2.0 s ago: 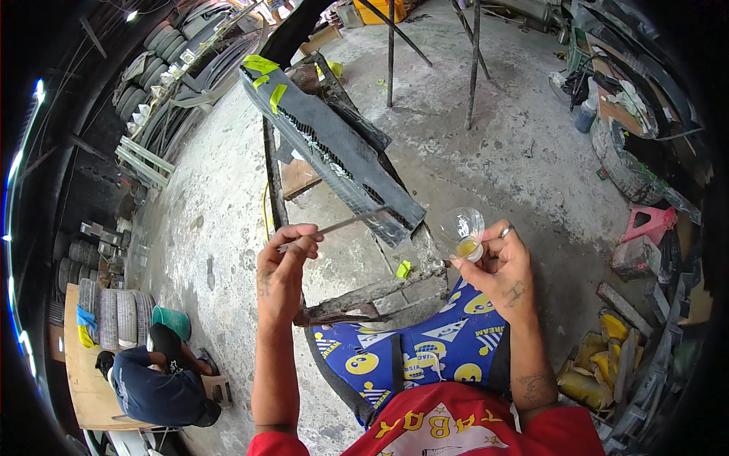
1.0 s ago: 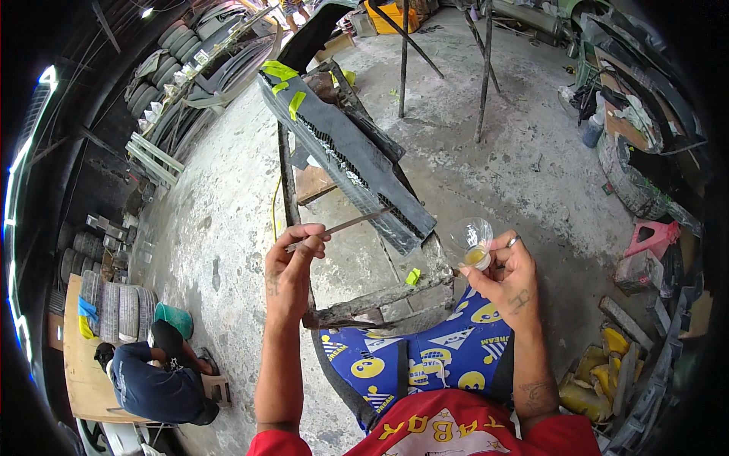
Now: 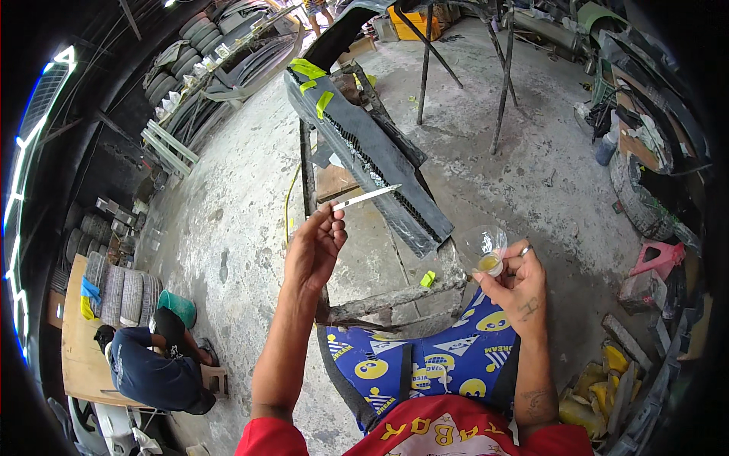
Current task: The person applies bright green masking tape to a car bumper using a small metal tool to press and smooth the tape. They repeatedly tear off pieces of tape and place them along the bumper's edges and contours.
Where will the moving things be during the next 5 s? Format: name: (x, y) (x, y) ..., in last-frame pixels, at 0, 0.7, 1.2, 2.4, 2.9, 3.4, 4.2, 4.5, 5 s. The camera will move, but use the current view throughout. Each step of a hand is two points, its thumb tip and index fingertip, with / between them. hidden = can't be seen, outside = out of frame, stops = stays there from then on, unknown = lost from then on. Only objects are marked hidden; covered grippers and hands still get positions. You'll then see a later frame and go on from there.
thin flat metal tool: (357, 199) (349, 200) (350, 207) (383, 241) (351, 215) (349, 215) (343, 208) (340, 206) (337, 202)
small clear plastic cup with yellowish resin: (486, 252) (488, 251) (487, 252) (456, 240) (457, 239) (458, 268) stops
left hand: (323, 208)/(335, 204) (302, 214)/(315, 207) (310, 214)/(323, 209) (344, 245)/(358, 233) (326, 223)/(332, 209) (327, 222)/(332, 208) (321, 216)/(326, 202) (319, 214)/(325, 200) (312, 211)/(319, 196)
right hand: (477, 276)/(499, 259) (480, 275)/(500, 257) (477, 276)/(497, 258) (451, 263)/(472, 241) (450, 264)/(471, 242) (449, 288)/(473, 269) stops

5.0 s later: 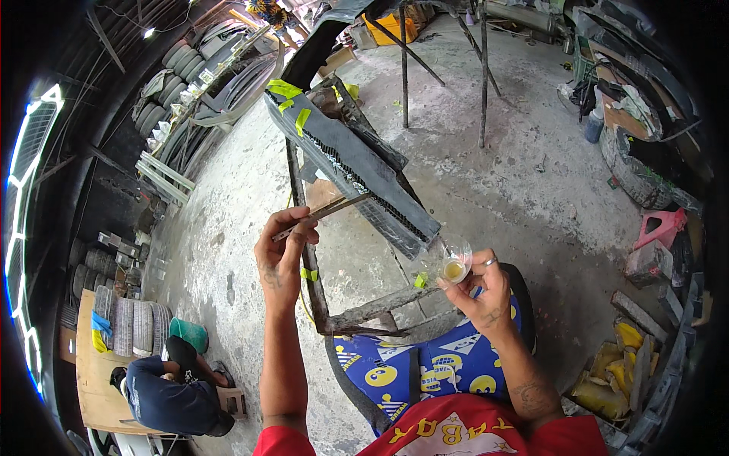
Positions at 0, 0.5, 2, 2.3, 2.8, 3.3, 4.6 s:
thin flat metal tool: (325, 215) (325, 216) (393, 285) (386, 276) (370, 251) (374, 251) (377, 252)
small clear plastic cup with yellowish resin: (452, 262) (453, 262) (440, 276) (437, 269) (465, 243) (480, 250) (480, 258)
left hand: (301, 226)/(306, 212) (304, 226)/(309, 213) (364, 299)/(376, 285) (353, 276)/(368, 271) (335, 260)/(346, 249) (348, 259)/(355, 250) (351, 260)/(357, 253)
right hand: (442, 285)/(463, 268) (443, 285)/(464, 266) (450, 291)/(458, 263) (447, 288)/(457, 258) (459, 270)/(478, 245) (472, 276)/(488, 255) (471, 284)/(489, 262)

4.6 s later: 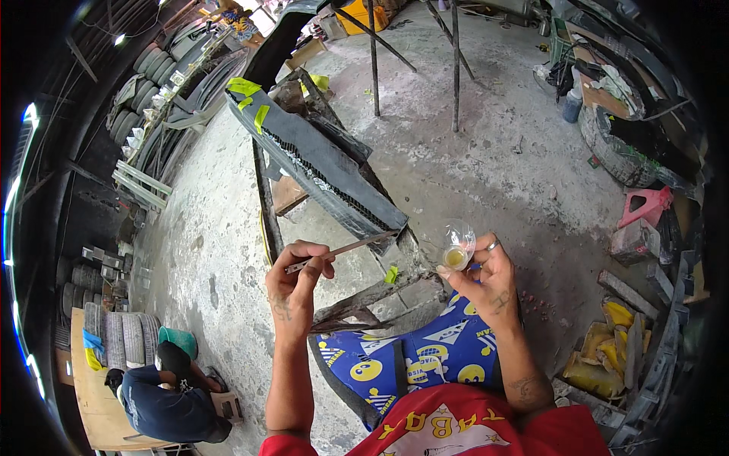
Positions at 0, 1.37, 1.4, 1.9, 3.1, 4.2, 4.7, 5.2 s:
thin flat metal tool: (344, 249) (345, 240) (345, 240) (341, 249) (364, 262) (345, 243) (351, 243) (354, 240)
small clear plastic cup with yellowish resin: (454, 247) (454, 241) (454, 239) (453, 228) (430, 239) (434, 202) (439, 201) (438, 208)
left hand: (318, 259)/(324, 251) (321, 249)/(327, 242) (319, 250)/(326, 242) (316, 258)/(323, 250) (345, 273)/(353, 264) (316, 256)/(324, 245) (328, 253)/(334, 245) (331, 250)/(338, 242)
right hand: (447, 275)/(464, 251) (445, 265)/(461, 243) (446, 263)/(460, 242) (445, 250)/(462, 228) (436, 257)/(440, 226) (436, 223)/(443, 197) stops

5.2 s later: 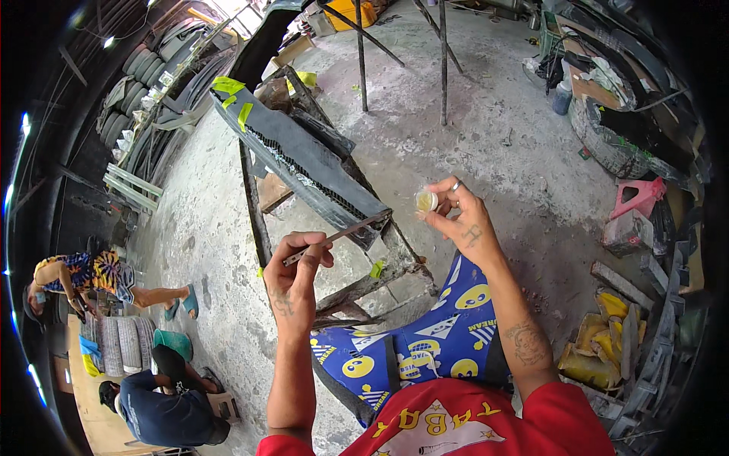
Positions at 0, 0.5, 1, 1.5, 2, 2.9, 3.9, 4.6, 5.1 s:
thin flat metal tool: (338, 235) (339, 234) (339, 230) (340, 228) (342, 228) (303, 281) (368, 319) (365, 302) (340, 285)
small clear plastic cup with yellowish resin: (424, 201) (425, 205) (433, 206) (444, 211) (447, 210) (462, 271) (430, 296) (424, 287) (435, 251)
left hand: (315, 246)/(322, 238) (317, 245)/(322, 234) (315, 240)/(321, 230) (312, 239)/(320, 228) (316, 239)/(323, 227) (269, 306)/(273, 293) (355, 340)/(356, 323) (337, 312)/(344, 301) (309, 298)/(317, 285)
right hand: (424, 217)/(430, 192) (423, 220)/(429, 197) (430, 221)/(438, 198) (439, 227)/(449, 204) (442, 227)/(451, 204) (452, 291)/(471, 264) (434, 298)/(435, 270) (430, 293)/(433, 264) (428, 278)/(445, 250)

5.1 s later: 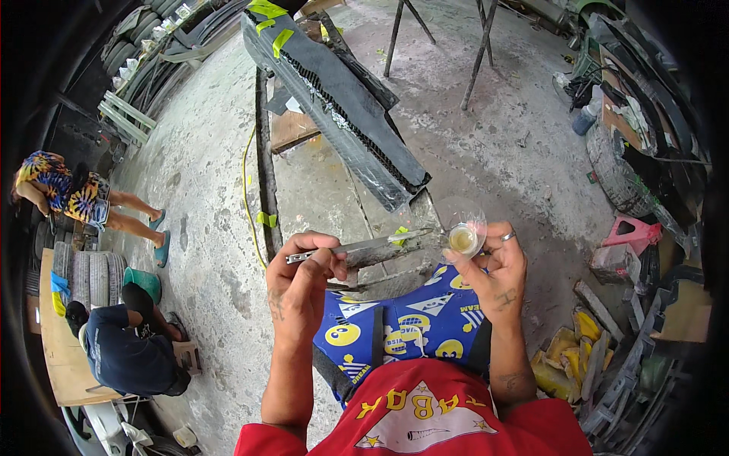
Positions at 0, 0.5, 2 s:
thin flat metal tool: (358, 246) (339, 212) (347, 207)
small clear plastic cup with yellowish resin: (461, 230) (470, 226) (478, 246)
left hand: (320, 255)/(331, 241) (301, 223)/(311, 210) (318, 213)/(326, 206)
right hand: (449, 256)/(471, 231) (457, 252)/(477, 231) (465, 266)/(484, 246)

